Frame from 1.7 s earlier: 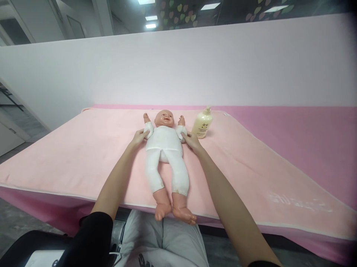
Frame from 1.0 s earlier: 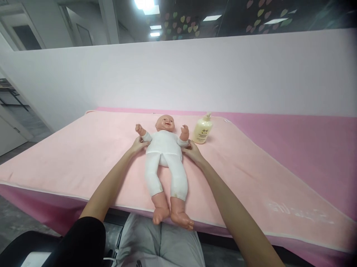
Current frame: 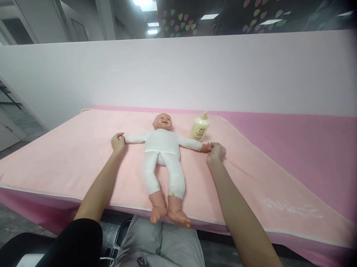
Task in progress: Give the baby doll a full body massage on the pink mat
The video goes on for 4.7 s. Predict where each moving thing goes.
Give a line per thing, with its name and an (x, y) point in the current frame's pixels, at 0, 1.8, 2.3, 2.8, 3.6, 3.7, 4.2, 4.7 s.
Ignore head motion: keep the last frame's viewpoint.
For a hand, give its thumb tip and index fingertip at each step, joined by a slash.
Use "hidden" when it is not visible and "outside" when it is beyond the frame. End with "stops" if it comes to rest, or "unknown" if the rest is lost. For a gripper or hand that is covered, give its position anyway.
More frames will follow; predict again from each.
left hand: (122, 137)/(124, 134) (125, 137)/(129, 137) (126, 138)/(130, 139) (125, 137)/(128, 138) (141, 143)/(144, 138) (141, 142)/(143, 137) (139, 143)/(139, 134) (132, 142)/(129, 135)

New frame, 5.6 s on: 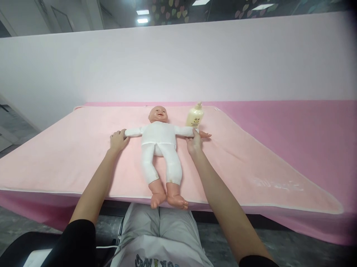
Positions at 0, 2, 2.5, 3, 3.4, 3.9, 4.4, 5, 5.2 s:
left hand: (128, 137)/(126, 130) (153, 110)/(154, 117) (135, 137)/(128, 132) (145, 142)/(141, 137) (166, 168)/(164, 159) (147, 127)/(147, 126) (146, 167)/(145, 166) (170, 149)/(165, 149) (162, 171)/(158, 171)

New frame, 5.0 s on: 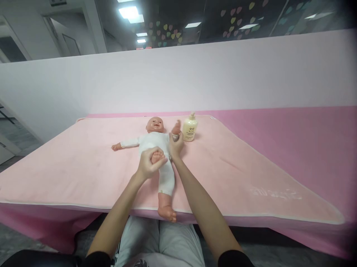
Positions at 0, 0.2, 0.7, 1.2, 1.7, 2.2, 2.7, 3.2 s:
left hand: (164, 159)/(160, 159) (156, 181)/(152, 181) (154, 146)/(151, 148) (141, 145)/(145, 150) (127, 172)/(137, 183) (139, 142)/(146, 150) (131, 140)/(139, 145) (116, 160)/(125, 152)
right hand: (173, 134)/(178, 131) (190, 138)/(193, 139) (172, 134)/(176, 130) (167, 135)/(171, 130) (194, 138)/(200, 137) (164, 136)/(166, 129) (171, 133)/(174, 129) unknown

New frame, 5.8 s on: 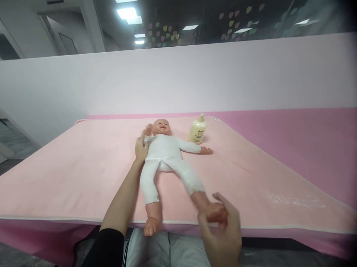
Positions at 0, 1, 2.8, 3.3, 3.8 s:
right hand: (205, 206)/(216, 192) (176, 151)/(177, 154) (178, 164)/(178, 163) (172, 148)/(173, 149) (198, 197)/(199, 197)

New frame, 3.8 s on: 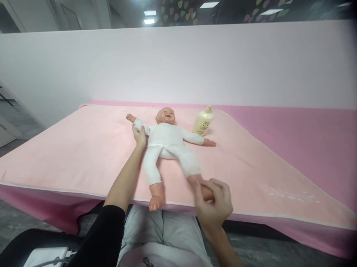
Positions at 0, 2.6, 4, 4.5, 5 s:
left hand: (143, 127)/(133, 123) (153, 131)/(151, 124) unknown
right hand: (198, 181)/(198, 181) (175, 144)/(175, 145) (235, 202)/(230, 193) (234, 205)/(229, 194) (234, 199)/(229, 193)

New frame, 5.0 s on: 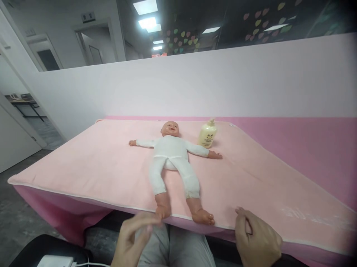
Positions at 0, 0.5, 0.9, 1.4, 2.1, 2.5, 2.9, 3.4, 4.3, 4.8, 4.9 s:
left hand: (152, 216)/(160, 215) (150, 146)/(140, 141) (137, 142)/(134, 140) (135, 141)/(133, 137) (135, 141)/(134, 139) (134, 140)/(134, 141) (132, 139)/(135, 139) (135, 142)/(134, 137) stops
right hand: (242, 216)/(238, 210) (203, 160)/(197, 159) (217, 144)/(214, 145) (214, 150)/(216, 148) (212, 147)/(214, 148) (210, 148)/(211, 149) (212, 145)/(213, 150) (210, 148)/(212, 144) (210, 146)/(213, 146) (210, 150)/(212, 147) (211, 150)/(211, 147)

